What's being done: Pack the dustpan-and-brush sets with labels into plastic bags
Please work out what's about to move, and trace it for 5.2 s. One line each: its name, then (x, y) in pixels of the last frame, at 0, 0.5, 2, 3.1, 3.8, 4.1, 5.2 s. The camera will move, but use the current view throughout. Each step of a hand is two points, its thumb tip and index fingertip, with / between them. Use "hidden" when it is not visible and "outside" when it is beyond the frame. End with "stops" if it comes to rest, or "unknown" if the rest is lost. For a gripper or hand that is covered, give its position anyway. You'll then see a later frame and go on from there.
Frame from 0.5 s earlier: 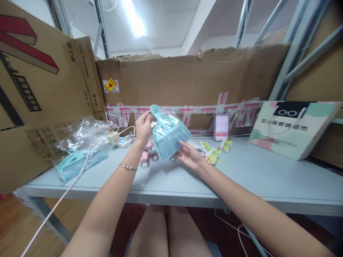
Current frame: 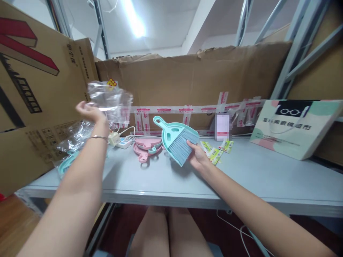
teal dustpan: (178, 140) (175, 143) (152, 140) (144, 133) (153, 149) (171, 152) (168, 138)
teal brush: (177, 138) (174, 141) (174, 141) (181, 143) (181, 143) (184, 144) (190, 145)
clear plastic bag: (110, 102) (89, 130) stops
left hand: (82, 108)/(81, 101) (96, 116)/(82, 110) (152, 143)/(147, 141) (132, 132)/(133, 132) (133, 100)/(132, 116) (159, 108)/(168, 119) (158, 129)/(158, 129)
right hand: (186, 141)/(187, 137) (183, 143)/(185, 138) (180, 146)/(174, 143) (196, 138)/(192, 139) (190, 134)/(183, 135) (180, 140)/(180, 140) (186, 147)/(184, 148)

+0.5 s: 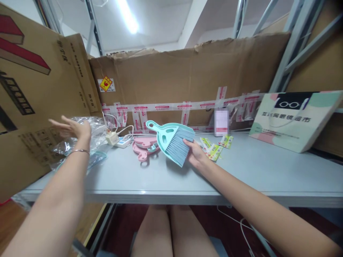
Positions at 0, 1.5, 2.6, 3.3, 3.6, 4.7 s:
teal dustpan: (174, 141) (151, 138) (142, 132) (152, 147) (170, 150) (166, 135)
teal brush: (173, 139) (173, 138) (180, 141) (180, 141) (183, 141) (190, 142)
left hand: (92, 115)/(76, 110) (151, 141)/(145, 139) (129, 130)/(131, 131) (129, 97)/(128, 114) (157, 105)/(166, 116) (156, 127)/(157, 127)
right hand: (182, 140)/(184, 135) (179, 143)/(173, 141) (196, 134)/(191, 135) (189, 131)/(182, 132) (179, 138)/(179, 137) (185, 145)/(183, 145)

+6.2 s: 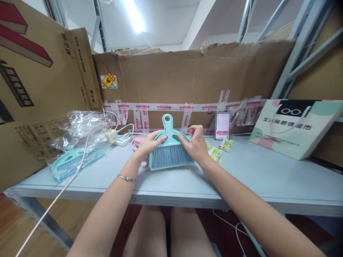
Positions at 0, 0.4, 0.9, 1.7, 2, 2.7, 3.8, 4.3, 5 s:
yellow-green paper label: (215, 153) (215, 153) (215, 153) (215, 153) (213, 157) hidden (167, 134) (171, 138) (176, 138)
teal dustpan: (170, 148) (171, 155) (169, 156) (164, 139) (164, 138) (166, 137) (168, 132) (175, 137) (175, 138)
teal brush: (170, 145) (171, 151) (168, 152) (162, 136) (163, 137) (162, 135) (165, 131) (172, 134) (173, 134)
left hand: (168, 137)/(169, 133) (170, 140)/(169, 140) (170, 140)/(168, 141) (161, 133)/(158, 133) (161, 133)/(158, 133) (162, 133)/(159, 132) (166, 135)/(162, 129) (143, 120)/(138, 119) (106, 122)/(95, 128)
right hand: (179, 135)/(186, 130) (173, 140)/(169, 141) (172, 140)/(168, 142) (212, 135)/(216, 138) (212, 148)/(220, 146) (198, 135)/(200, 135) (192, 129)/(198, 132) (178, 138)/(178, 135) (177, 139)/(177, 135)

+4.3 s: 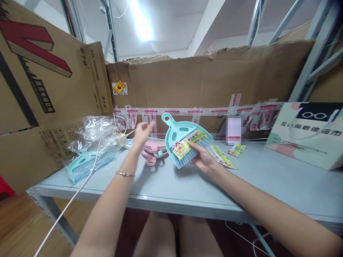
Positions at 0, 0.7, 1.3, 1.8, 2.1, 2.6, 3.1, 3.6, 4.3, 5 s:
yellow-green paper label: (188, 144) (190, 144) (191, 148) (195, 142) (191, 147) (195, 144) (196, 143) (189, 143) (187, 143) (183, 140)
clear plastic bag: (96, 129) (101, 130) (154, 124) (164, 129) (171, 125) (179, 122) (181, 126) (182, 125) (187, 133) (187, 130)
left hand: (152, 124)/(147, 123) (117, 126)/(106, 131) (148, 127)/(154, 119) (161, 143)/(168, 139) (167, 139)/(175, 134) (169, 138)/(158, 124) (177, 146)/(174, 150) (178, 145)/(174, 144) (177, 150)/(176, 144) (172, 147)/(170, 142)
right hand: (187, 142)/(187, 139) (187, 143)/(187, 139) (187, 146)/(184, 141) (191, 143)/(189, 140) (188, 146)/(186, 139) (191, 143)/(190, 137) (191, 143)/(191, 139) (194, 140)/(195, 140) unknown

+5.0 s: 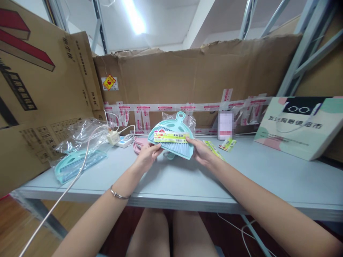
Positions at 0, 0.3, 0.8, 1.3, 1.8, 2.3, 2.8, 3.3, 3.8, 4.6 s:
yellow-green paper label: (171, 137) (172, 137) (173, 140) (173, 144) (174, 145) (168, 137) (162, 135) (164, 134) (166, 133) (172, 135)
teal dustpan: (173, 137) (174, 138) (174, 139) (175, 141) (175, 141) (170, 140) (165, 137) (165, 136) (168, 135) (174, 137)
teal brush: (173, 136) (174, 136) (174, 138) (175, 139) (175, 139) (170, 138) (164, 135) (164, 135) (167, 133) (174, 136)
clear plastic bag: (177, 126) (176, 127) (175, 127) (172, 130) (172, 131) (167, 133) (163, 133) (164, 135) (168, 138) (174, 142)
left hand: (164, 144)/(162, 139) (158, 139)/(160, 138) (155, 135)/(160, 139) (159, 140)/(156, 142) (164, 142)/(154, 142) unknown
right hand: (184, 138)/(183, 139) (185, 139)/(183, 138) (184, 140)/(185, 137) (185, 140)/(183, 139) (185, 141)/(185, 138) (183, 140)/(180, 136) (178, 146)/(181, 146) (177, 145)/(179, 143) (181, 142)/(183, 144) (183, 151)/(179, 144)

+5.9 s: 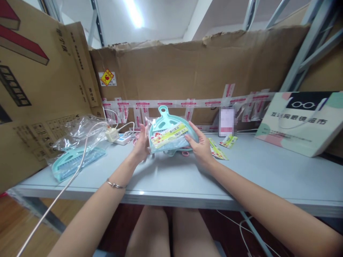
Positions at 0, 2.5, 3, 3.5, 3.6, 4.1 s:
pink dustpan: hidden (155, 137) (149, 137) (140, 133) (137, 121) (160, 153)
yellow-green paper label: (169, 135) hidden (282, 149) stops
teal dustpan: (171, 132) hidden (279, 150) stops
teal brush: (170, 131) hidden (280, 149) stops
clear plastic bag: (169, 136) hidden (283, 154) stops
left hand: (150, 125)/(155, 125) (152, 135)/(154, 142) (142, 142)/(142, 143) (125, 122)/(131, 123) (123, 115)/(129, 116) (157, 114)/(157, 118)

